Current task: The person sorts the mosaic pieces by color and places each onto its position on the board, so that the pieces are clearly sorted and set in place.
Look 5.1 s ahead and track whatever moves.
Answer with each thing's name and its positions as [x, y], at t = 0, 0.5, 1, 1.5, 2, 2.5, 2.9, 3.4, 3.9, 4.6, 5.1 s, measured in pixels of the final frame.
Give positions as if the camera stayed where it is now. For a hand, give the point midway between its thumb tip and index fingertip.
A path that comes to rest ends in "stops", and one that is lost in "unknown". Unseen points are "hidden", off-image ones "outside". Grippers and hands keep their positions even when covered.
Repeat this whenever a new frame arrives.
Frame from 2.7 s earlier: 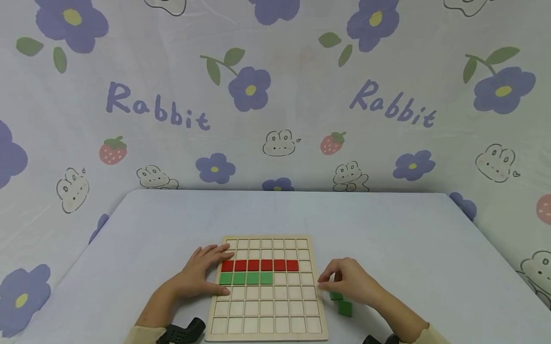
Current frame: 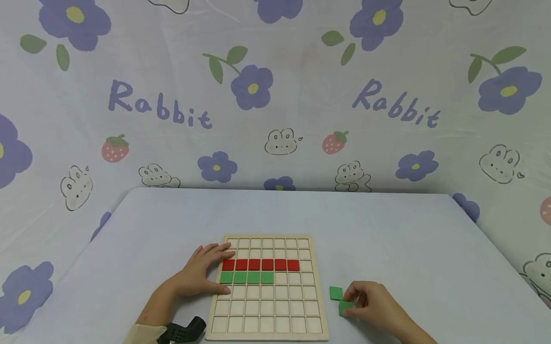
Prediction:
green square mosaic tile: [346, 308] [345, 309] [335, 300] [319, 292] [307, 286] [297, 282] [288, 279] [282, 279] stops
right hand: [341, 295] [341, 290] [332, 282] [318, 276] [308, 271] [298, 268] [291, 264] [284, 262] stops

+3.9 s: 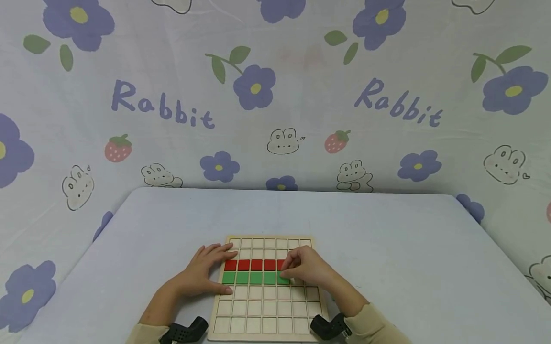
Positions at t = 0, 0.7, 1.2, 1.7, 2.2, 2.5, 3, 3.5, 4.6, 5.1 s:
right hand: [286, 265] [285, 268] [286, 265] [301, 264] [315, 270] [322, 271] [332, 273] [339, 279] [340, 284] [339, 279]

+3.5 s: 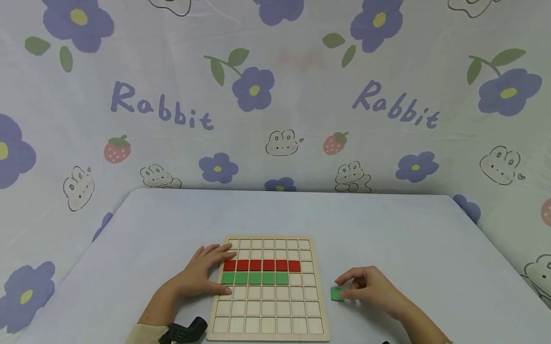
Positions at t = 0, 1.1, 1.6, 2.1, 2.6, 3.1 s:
green square mosaic tile: [337, 294] [339, 296] [339, 294] [326, 283] [305, 278] hidden
right hand: [337, 279] [339, 284] [337, 279] [325, 269] [305, 264] unknown

